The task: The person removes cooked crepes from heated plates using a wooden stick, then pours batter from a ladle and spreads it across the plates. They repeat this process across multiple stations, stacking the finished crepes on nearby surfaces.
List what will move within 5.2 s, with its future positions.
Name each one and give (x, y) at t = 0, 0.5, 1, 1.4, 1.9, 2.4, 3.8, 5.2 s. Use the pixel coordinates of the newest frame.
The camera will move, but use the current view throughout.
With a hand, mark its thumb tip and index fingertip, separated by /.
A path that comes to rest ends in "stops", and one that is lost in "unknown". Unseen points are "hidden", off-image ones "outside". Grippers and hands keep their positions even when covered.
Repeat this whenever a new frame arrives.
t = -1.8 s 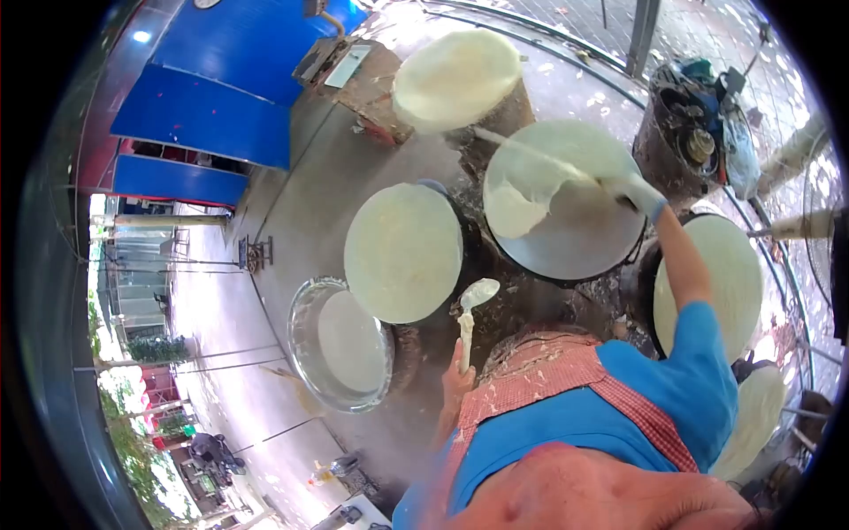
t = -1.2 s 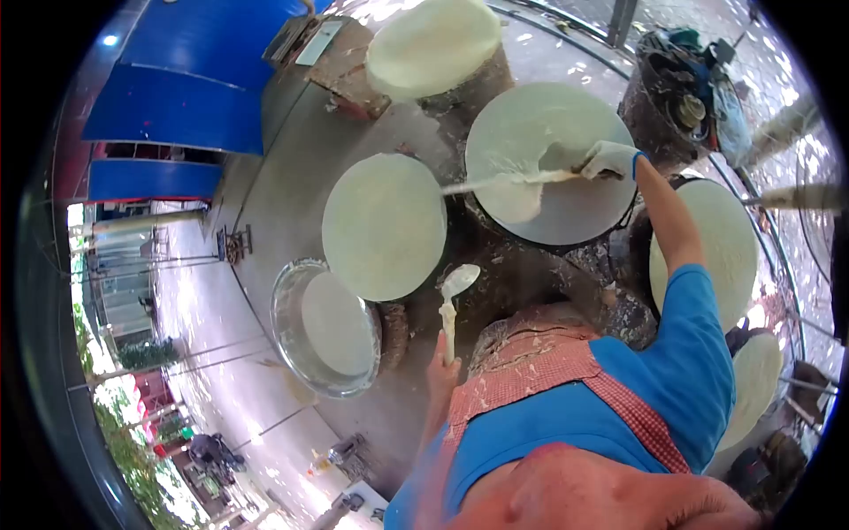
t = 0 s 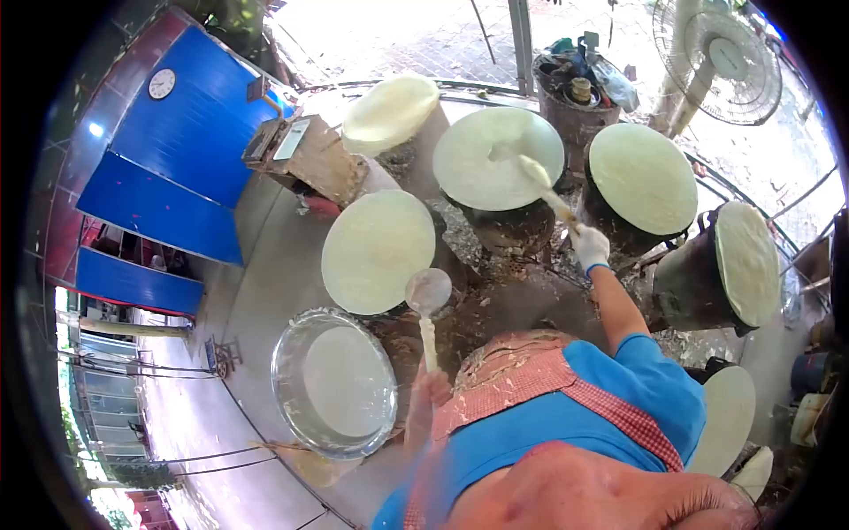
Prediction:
metal ladle with pale handle: (427, 325) (460, 305) (482, 292) (476, 296) (455, 283) (447, 234) (582, 273) (696, 277)
long flat wooden stick: (549, 195) (539, 166) (548, 193) (534, 141) (516, 168) (550, 140) (666, 224) hidden
large thin round crepe: (747, 262) (747, 262) (747, 262) (747, 262) (747, 262) (747, 262) (747, 262) (820, 300)
left hand: (435, 372)/(434, 351) (461, 341)/(462, 328) (476, 312)/(474, 324) (474, 321)/(479, 317) (452, 307)/(461, 292) (446, 250)/(450, 244) (565, 283)/(583, 280) (684, 275)/(687, 280)
right hand: (563, 226)/(566, 230) (556, 206)/(559, 204) (573, 211)/(573, 208) (547, 167)/(548, 168) (549, 203)/(550, 200) (575, 173)/(579, 175) (674, 278)/(684, 279) unknown

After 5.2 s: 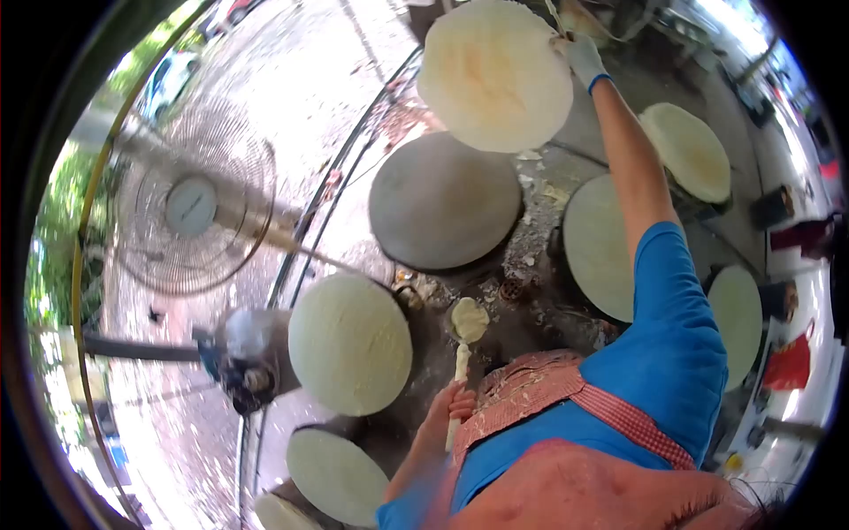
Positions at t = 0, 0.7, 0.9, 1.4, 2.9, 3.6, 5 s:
metal ladle with pale handle: (463, 355) (578, 297) (581, 301) (534, 396) (464, 515) outside outside
long flat wooden stick: (553, 13) (748, 178) (751, 170) (525, 227) (269, 407) outside outside
large thin round crepe: (495, 76) (686, 153) stops
large thin round crepe: (349, 343) (349, 343) (349, 343) (349, 343) (303, 364) (263, 478) (294, 528)
left hand: (461, 380)/(467, 372) (571, 321)/(582, 311) (577, 327)/(586, 318) (541, 406)/(544, 391) (487, 522)/(476, 509) outside outside
right hand: (550, 43)/(550, 45) (727, 189)/(722, 194) (731, 184)/(732, 191) (583, 233)/(578, 226) (275, 342)/(269, 339) (240, 520)/(233, 516) outside

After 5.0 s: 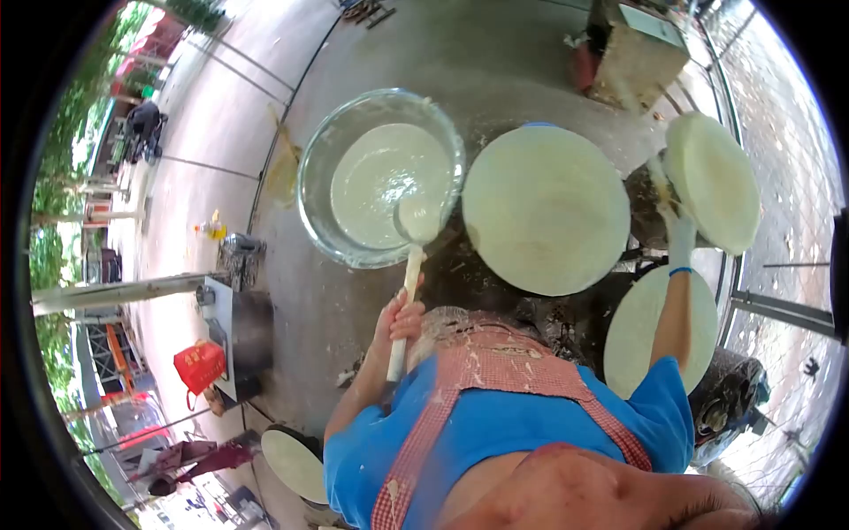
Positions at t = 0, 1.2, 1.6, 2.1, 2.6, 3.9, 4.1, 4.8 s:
metal ladle with pale handle: (413, 272) (146, 198) (256, 239) (483, 432) (616, 511) (612, 445) (609, 447) (603, 455)
long flat wooden stick: (653, 166) (275, 139) (371, 275) (481, 446) outside (603, 508) (608, 514) (615, 495)
left hand: (400, 292)/(422, 276) (152, 220)/(157, 190) (250, 237)/(252, 236) (484, 425)/(482, 439) (604, 510)/(617, 505) (588, 435)/(612, 438) (583, 438)/(608, 441) (572, 455)/(598, 451)
right hand: (662, 204)/(669, 198) (331, 227)/(344, 210) (392, 327)/(408, 323) (449, 476)/(455, 476) outside (580, 506)/(583, 504) (580, 522)/(584, 519) (582, 520)/(582, 514)

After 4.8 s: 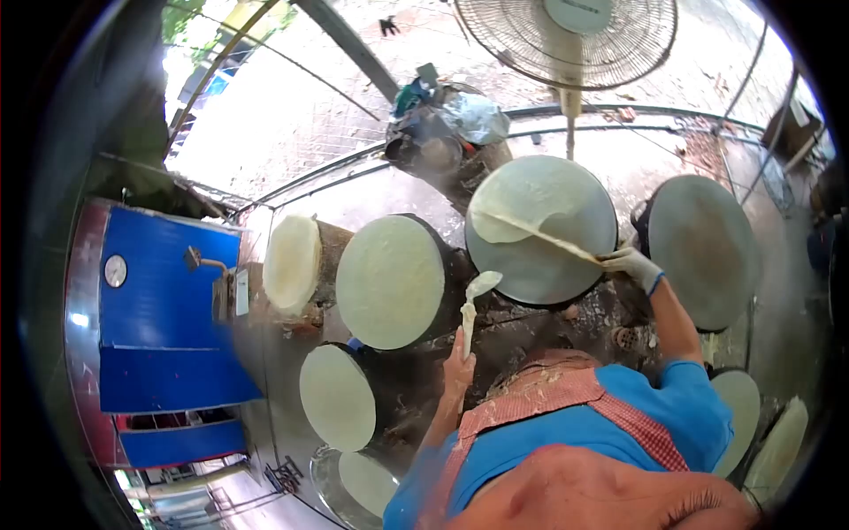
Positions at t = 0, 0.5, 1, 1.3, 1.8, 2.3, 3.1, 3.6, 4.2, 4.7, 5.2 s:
metal ladle with pale handle: (468, 314) (461, 342) (458, 368) (460, 375) (451, 391) (428, 425) (453, 408) (471, 396) (449, 394) (456, 341) (500, 319)
long flat wooden stick: (544, 236) (550, 188) (519, 217) (548, 245) (634, 298) (569, 331) (594, 269) (599, 201) (558, 270) (611, 257) (561, 328)
left hand: (472, 354)/(459, 328) (470, 380)/(454, 356) (470, 403)/(454, 382) (472, 409)/(456, 389) (455, 426)/(448, 403) (420, 456)/(427, 435) (449, 434)/(455, 431) (463, 425)/(468, 425) (442, 414)/(455, 403) (453, 358)/(462, 351) (506, 329)/(502, 333)
right hand: (600, 255)/(598, 255) (589, 219)/(584, 218) (569, 224)/(566, 222) (603, 233)/(597, 231) (670, 343)/(668, 340) (568, 379)/(575, 373) (595, 321)/(598, 318) (613, 250)/(614, 247) (585, 318)/(586, 310) (619, 300)/(624, 299) (575, 358)/(580, 355)

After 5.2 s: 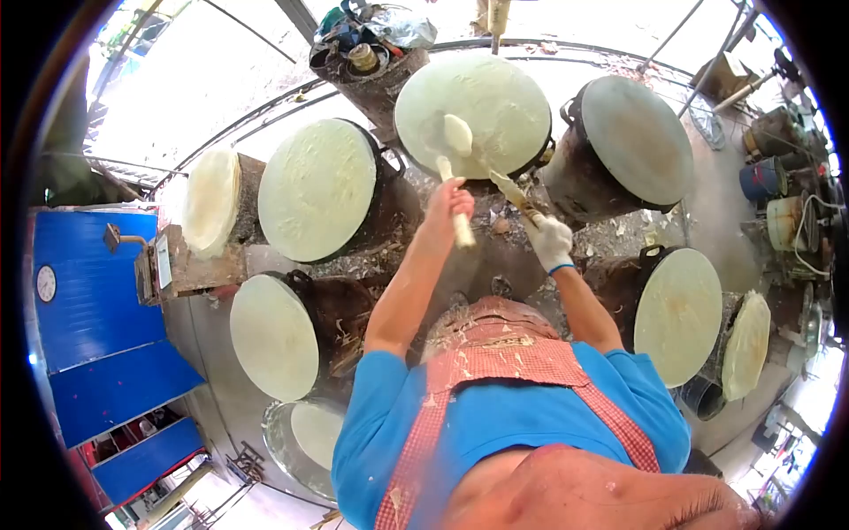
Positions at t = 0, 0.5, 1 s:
metal ladle with pale handle: (447, 175) (396, 277) (386, 433)
long flat wooden stick: (509, 191) (439, 211) (342, 308)
left hand: (454, 184)/(450, 191) (400, 295)/(409, 278) (395, 440)/(392, 430)
right hand: (530, 221)/(534, 218) (501, 248)/(504, 236) (399, 310)/(401, 294)

